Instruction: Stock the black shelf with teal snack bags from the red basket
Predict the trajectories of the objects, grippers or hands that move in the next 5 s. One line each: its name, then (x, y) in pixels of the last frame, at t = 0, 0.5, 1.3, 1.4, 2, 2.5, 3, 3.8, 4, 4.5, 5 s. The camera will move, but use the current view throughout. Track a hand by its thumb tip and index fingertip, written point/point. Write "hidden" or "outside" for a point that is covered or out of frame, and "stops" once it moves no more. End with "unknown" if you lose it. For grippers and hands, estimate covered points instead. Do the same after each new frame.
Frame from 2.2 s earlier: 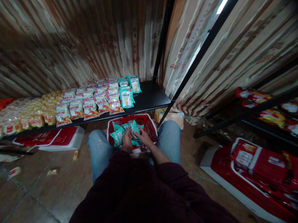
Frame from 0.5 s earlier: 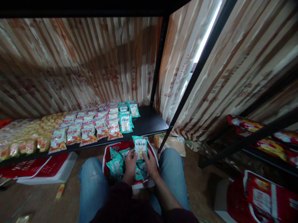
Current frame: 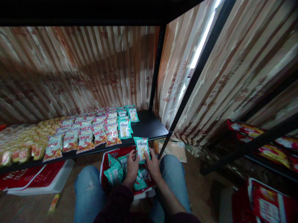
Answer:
teal snack bag: (142, 149) (143, 139) (142, 126) (142, 126) (140, 120) (138, 118) (136, 118) stops
left hand: (139, 155)/(136, 150) (139, 147)/(137, 143) (137, 137)/(137, 130) (138, 136)/(137, 130) (138, 129)/(136, 124) (139, 127)/(138, 121) (140, 128)/(137, 122) (140, 125)/(137, 121) (139, 125)/(136, 121) (141, 127)/(138, 122) (143, 137)/(143, 133)
right hand: (146, 152)/(147, 147) (146, 144)/(147, 139) (145, 130)/(146, 126) (144, 129)/(146, 125) (143, 124)/(143, 120) (141, 121)/(141, 117) (139, 121)/(139, 118) (137, 121)/(139, 115) (137, 121)/(138, 115) (138, 122)/(140, 116) (144, 125)/(144, 122)

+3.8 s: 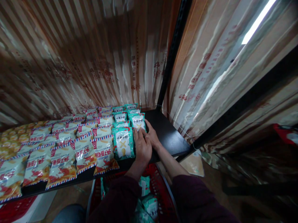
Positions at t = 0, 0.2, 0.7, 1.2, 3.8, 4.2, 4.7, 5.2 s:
teal snack bag: hidden hidden hidden hidden (129, 208) (131, 208) (131, 208) (125, 220)
left hand: (145, 137)/(140, 129) (145, 137)/(140, 129) (147, 141)/(142, 131) (151, 157)/(150, 148) outside/(129, 205) outside/(125, 208) outside/(121, 207) (121, 216)/(121, 210)
right hand: (141, 129)/(143, 119) (141, 129)/(142, 119) (142, 130)/(145, 121) (151, 135)/(150, 130) (130, 216)/(130, 200) (136, 209)/(136, 199) (138, 208)/(136, 203) (134, 217)/(131, 210)

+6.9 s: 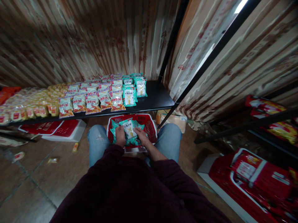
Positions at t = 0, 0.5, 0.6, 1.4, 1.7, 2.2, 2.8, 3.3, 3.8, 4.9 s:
teal snack bag: (129, 129) (129, 127) (130, 127) (127, 131) (127, 132) (128, 132) (128, 128) (127, 127) (129, 126) (134, 120)
right hand: (133, 129)/(133, 128) (135, 128)/(134, 126) (136, 127)/(134, 127) (136, 127)/(133, 128) (136, 127)/(134, 128) (135, 129)/(133, 129) (132, 131)/(131, 129) (132, 130)/(131, 129) (134, 128)/(132, 127) (137, 124)/(136, 121)

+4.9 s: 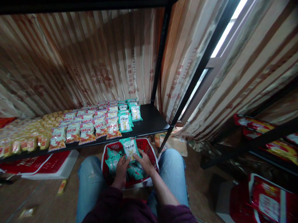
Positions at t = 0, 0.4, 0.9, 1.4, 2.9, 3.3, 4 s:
teal snack bag: (130, 149) (135, 145) (137, 140) (139, 129) (138, 118) stops
left hand: (131, 157)/(130, 155) (135, 152)/(133, 150) (137, 147)/(135, 146) unknown
right hand: (133, 154)/(133, 149) (138, 149)/(138, 146) (141, 144)/(139, 140) (143, 133)/(143, 129) (142, 120)/(141, 117) (141, 121)/(143, 115) (141, 121)/(142, 114)

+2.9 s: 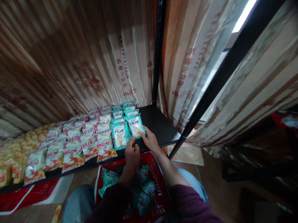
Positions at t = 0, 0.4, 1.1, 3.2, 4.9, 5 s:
left hand: (135, 145)/(135, 137) (135, 146)/(135, 138) (135, 146)/(136, 138) (126, 192)/(130, 181) (119, 195)/(116, 181) (118, 196)/(115, 182)
right hand: (141, 131)/(140, 126) (140, 132)/(142, 123) (139, 133)/(141, 122) (134, 181)/(131, 177) (124, 192)/(125, 184) (124, 194)/(125, 184)

